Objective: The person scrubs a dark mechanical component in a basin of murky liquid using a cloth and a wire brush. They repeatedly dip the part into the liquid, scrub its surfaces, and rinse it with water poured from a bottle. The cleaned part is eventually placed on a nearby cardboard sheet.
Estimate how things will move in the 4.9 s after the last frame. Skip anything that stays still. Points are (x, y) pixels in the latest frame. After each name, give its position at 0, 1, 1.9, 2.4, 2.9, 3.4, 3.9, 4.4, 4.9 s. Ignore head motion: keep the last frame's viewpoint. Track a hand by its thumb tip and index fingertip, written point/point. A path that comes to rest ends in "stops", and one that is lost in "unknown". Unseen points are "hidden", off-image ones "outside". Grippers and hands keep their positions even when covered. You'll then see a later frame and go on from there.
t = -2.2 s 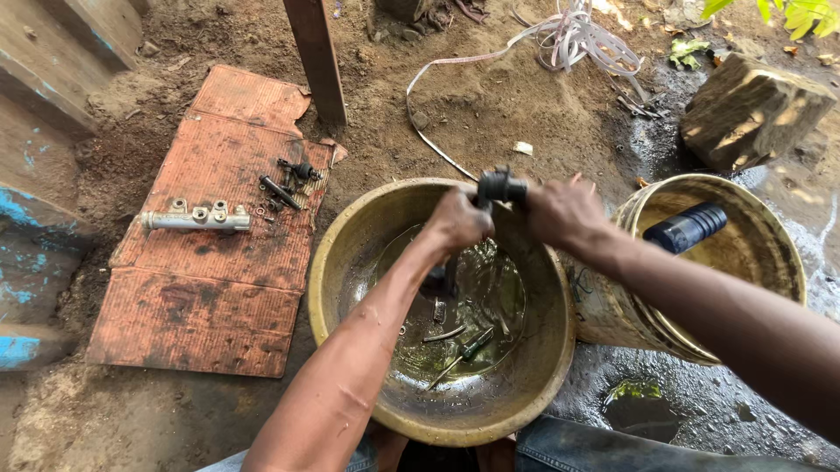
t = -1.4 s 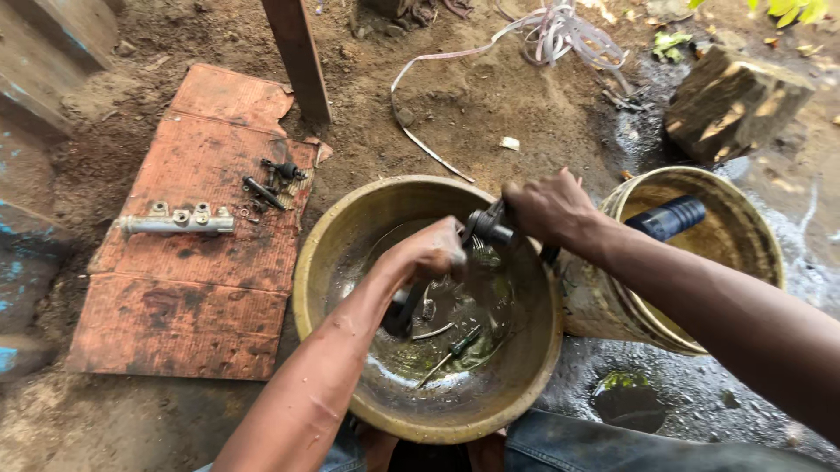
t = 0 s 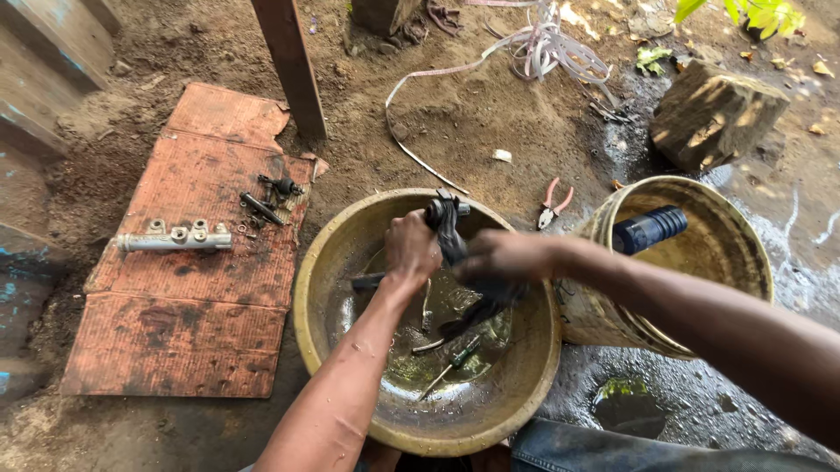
black metal pedal lever with orange pad: (409, 246) (405, 252) (439, 279) (431, 249) (410, 229) (426, 263) stops
dark cloth rag: (475, 273) (476, 266) (537, 178) (624, 148) (511, 218) (456, 301) stops
blue plastic bottle: (648, 229) (648, 229) (648, 229) (648, 229) (648, 229) (648, 229) (642, 248) (636, 263) (646, 294)
left hand: (422, 232)/(430, 229) (414, 229)/(423, 238) (472, 291)/(462, 261) (446, 251)/(459, 239) (457, 242)/(432, 210) (416, 221)/(419, 209) (411, 219)/(407, 214) (427, 230)/(422, 225) (406, 235)/(414, 216)
right hand: (457, 273)/(474, 284) (466, 273)/(475, 279) (640, 125)/(617, 123) (630, 115)/(614, 121) (499, 162)/(502, 191) (606, 214)/(611, 206) (617, 269)/(614, 266) (619, 226)/(639, 229) (606, 276)/(595, 255)

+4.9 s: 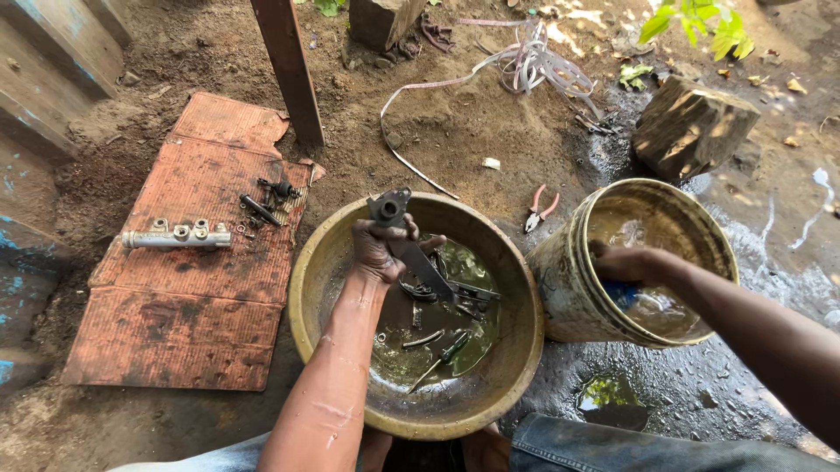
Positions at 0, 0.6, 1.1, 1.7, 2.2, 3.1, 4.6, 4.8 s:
black metal pedal lever with orange pad: (420, 262) (417, 288) (415, 301) (421, 306) (429, 309) (427, 285) (363, 294) (368, 297)
blue plastic bottle: (619, 286) (565, 215) (462, 269) (444, 263) (652, 254) (648, 249) (485, 302) (548, 278)
left hand: (397, 233)/(404, 215) (413, 240)/(417, 224) (401, 274)/(403, 244) (423, 267)/(423, 235) (417, 251)/(413, 237) (432, 258)/(454, 256) (322, 294)/(323, 272) (324, 292)/(325, 275)
right hand: (589, 275)/(579, 256) (566, 208)/(554, 175) (458, 257)/(464, 230) (467, 243)/(489, 224) (628, 235)/(636, 221) (623, 220)/(635, 204) (463, 274)/(470, 260) (494, 258)/(528, 235)

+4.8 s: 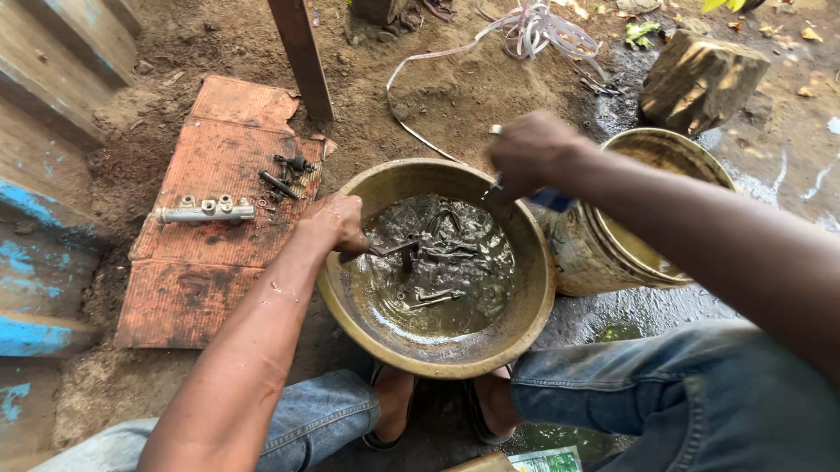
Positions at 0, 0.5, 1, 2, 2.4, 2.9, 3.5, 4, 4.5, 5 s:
black metal pedal lever with orange pad: (383, 250) (429, 222) (413, 218) (426, 205) (440, 195) (290, 139) (235, 242) (209, 261) stops
blue plastic bottle: (541, 195) (591, 187) (644, 179) (624, 170) hidden hidden hidden (602, 176) stops
left hand: (343, 247)/(343, 231) (395, 217)/(402, 210) (373, 224)/(374, 219) (377, 216)/(382, 210) (386, 215)/(395, 207) (266, 151)/(264, 160) (167, 229)/(175, 234) (196, 224)/(176, 217) (351, 215)/(357, 213) (394, 259)/(395, 235)
right hand: (498, 202)/(529, 180) (627, 235)/(617, 235) (615, 164)/(626, 156) (578, 165)/(611, 154) (550, 163)/(570, 160) (474, 183)/(472, 174) (425, 178)/(427, 167) (419, 233)/(423, 231) (396, 296)/(400, 290) (413, 227)/(407, 216)

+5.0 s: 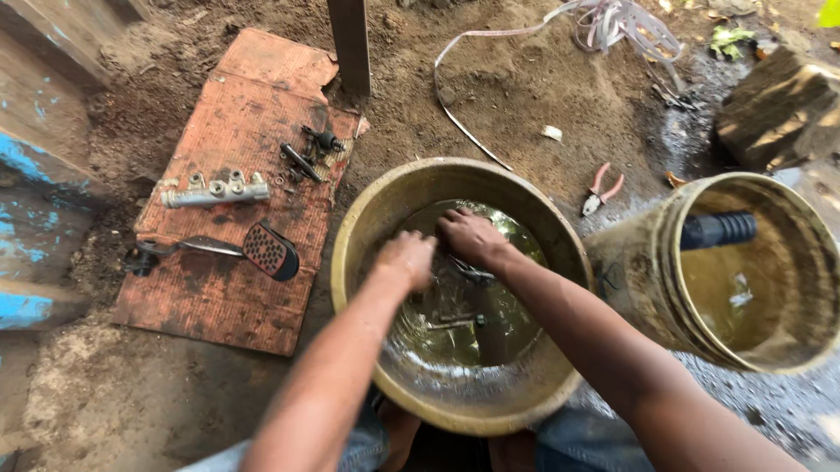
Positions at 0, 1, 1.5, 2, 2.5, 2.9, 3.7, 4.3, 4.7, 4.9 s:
dark cloth rag: (466, 262) (472, 328) (448, 356) (439, 344) (449, 293) (435, 288) (435, 288) (435, 288) (437, 291) (446, 280)
left hand: (424, 271)/(428, 243) (454, 331)/(457, 312) (429, 338)/(427, 335) (429, 313)/(424, 306) (421, 271)/(436, 264) (439, 250)/(438, 243) (294, 167)/(283, 152) (363, 152)/(361, 152) (435, 263)/(438, 248) (438, 253)/(436, 246)
right hand: (448, 235)/(443, 220) (501, 297)/(502, 295) (497, 289)/(488, 272) (487, 297)/(484, 296) (491, 232)/(493, 232) (467, 215)/(464, 218) (471, 233)/(470, 232) (469, 246)/(478, 239) (441, 303)/(440, 280) (457, 285)/(451, 275)

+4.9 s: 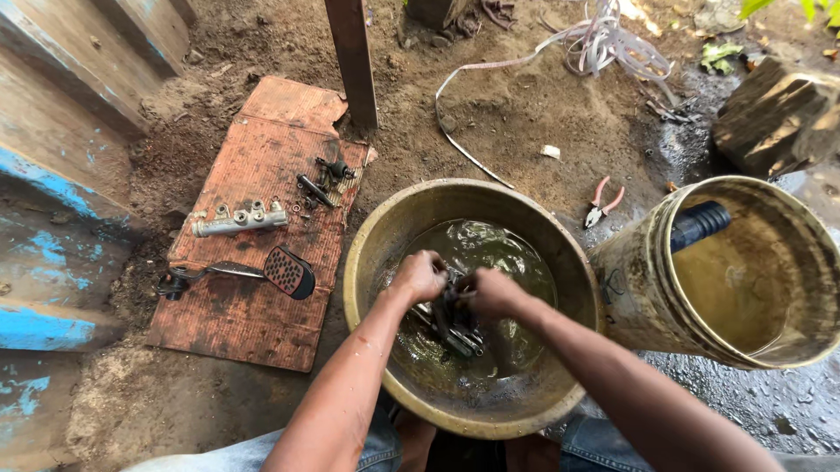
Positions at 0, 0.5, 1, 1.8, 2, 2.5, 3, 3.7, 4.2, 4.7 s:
dark cloth rag: (453, 299) (460, 256) (500, 224) (525, 219) (524, 239) (474, 229) (465, 223) (489, 244) (531, 285) (496, 281)
thin bent metal rod: hidden hidden (504, 211) (474, 268) (446, 263) hidden hidden (445, 250) stops
left hand: (444, 274)/(442, 268) (449, 239)/(466, 246) (473, 236)/(477, 246) (442, 293)/(450, 303) (430, 286)/(429, 295) (431, 220)/(472, 238) (455, 235)/(479, 235) (460, 298)/(468, 285) (420, 323)/(439, 284) (456, 307)/(441, 289)
right hand: (463, 303)/(457, 295) (460, 263)/(454, 240) (513, 210)/(493, 208) (537, 205)/(523, 192) (533, 212)/(519, 214) (463, 236)/(458, 223) (438, 183)/(458, 205) (481, 253)/(489, 256) (453, 319)/(456, 301) (492, 275)/(494, 269)

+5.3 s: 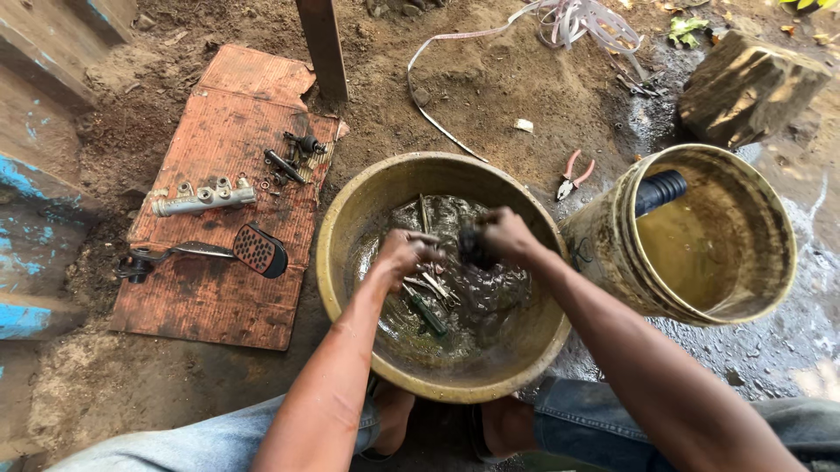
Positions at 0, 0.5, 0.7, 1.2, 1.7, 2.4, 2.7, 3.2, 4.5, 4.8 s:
dark cloth rag: (475, 246) (443, 232) (474, 214) (449, 230) (463, 226) (482, 264) (449, 240) (464, 234) (444, 237) (462, 219)
small metal fitting: (423, 239) (433, 236) (431, 239) (428, 233) (430, 235) (428, 239) hidden hidden hidden (449, 241)
left hand: (434, 252)/(437, 244) (450, 251)/(447, 219) (448, 249)/(439, 213) (445, 256)/(443, 223) (438, 246)/(438, 218) (424, 220)/(429, 220) (442, 234)/(448, 228) (451, 239)/(461, 233) (427, 215)/(455, 229) (420, 204)/(446, 209)
right hand: (480, 230)/(473, 231) (447, 238)/(443, 224) (481, 213)/(473, 200) (447, 243)/(449, 224) (463, 220)/(459, 213) (487, 253)/(485, 236) (444, 249)/(449, 210) (481, 230)/(472, 210) (458, 236)/(447, 211) (460, 216)/(456, 204)

